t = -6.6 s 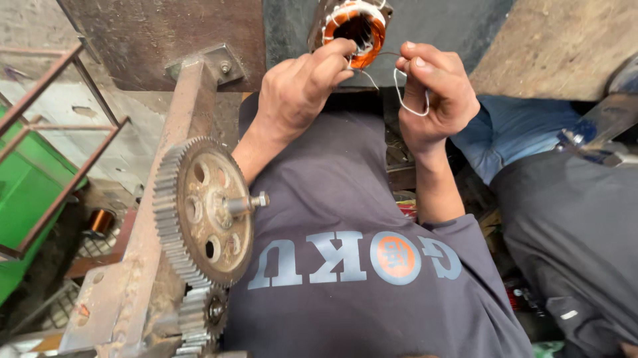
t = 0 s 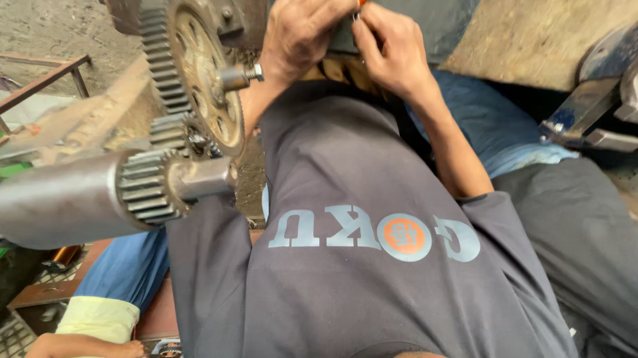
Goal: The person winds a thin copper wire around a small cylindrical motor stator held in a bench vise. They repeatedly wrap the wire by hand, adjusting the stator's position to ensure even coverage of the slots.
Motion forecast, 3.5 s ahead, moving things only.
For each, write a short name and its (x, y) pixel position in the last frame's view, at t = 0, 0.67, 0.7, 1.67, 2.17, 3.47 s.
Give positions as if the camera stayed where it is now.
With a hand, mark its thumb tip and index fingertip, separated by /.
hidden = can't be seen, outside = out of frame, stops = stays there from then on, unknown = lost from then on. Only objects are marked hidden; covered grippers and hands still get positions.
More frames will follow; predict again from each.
motor stator with copper windings: (360, 3) outside outside hidden hidden outside
white lacing cord: (356, 16) outside outside (377, 78) (377, 104) outside
right hand: (354, 23)/(364, 29) (365, 6)/(381, 8) (366, 6)/(380, 8) (421, 148)/(420, 146) (413, 191)/(416, 186) outside

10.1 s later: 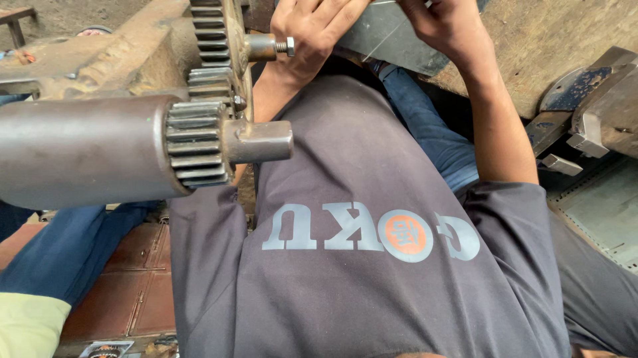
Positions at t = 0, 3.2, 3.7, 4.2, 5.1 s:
white lacing cord: (384, 41) (357, 79) (368, 116) (444, 77) outside
right hand: (404, 1)/(406, 6) (379, 154)/(379, 154) (406, 175)/(411, 173) (559, 41)/(569, 38) outside

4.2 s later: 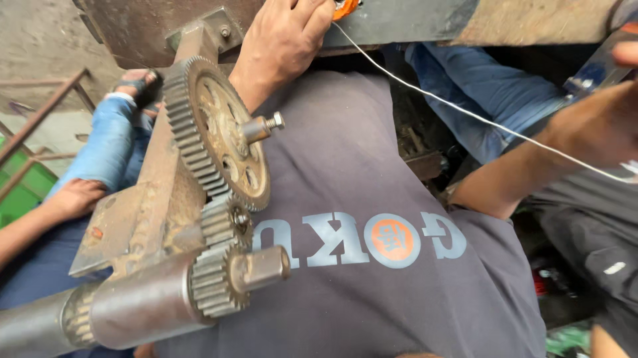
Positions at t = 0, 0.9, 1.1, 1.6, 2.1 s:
motor stator with copper windings: (344, 7) outside stops
white lacing cord: (469, 112) (373, 29) (371, 20) (388, 30) (374, 22)
left hand: (315, 22)/(325, 5) (330, 36)/(340, 24) (331, 34)/(342, 16) (331, 40)/(341, 26) (331, 40)/(342, 28)
right hand: (603, 68)/(615, 67) outside outside outside/(350, 0) outside

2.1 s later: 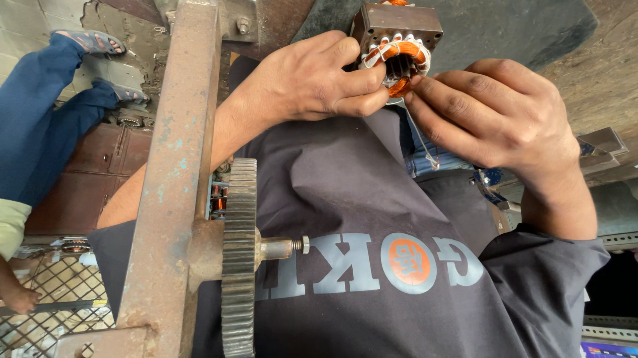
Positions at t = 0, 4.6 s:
motor stator with copper windings: (398, 52) (427, 118)
white lacing cord: (421, 137) (429, 151)
left hand: (356, 84)/(377, 90) (399, 108)/(413, 114)
right hand: (430, 92)/(412, 90) (452, 194)/(427, 165)

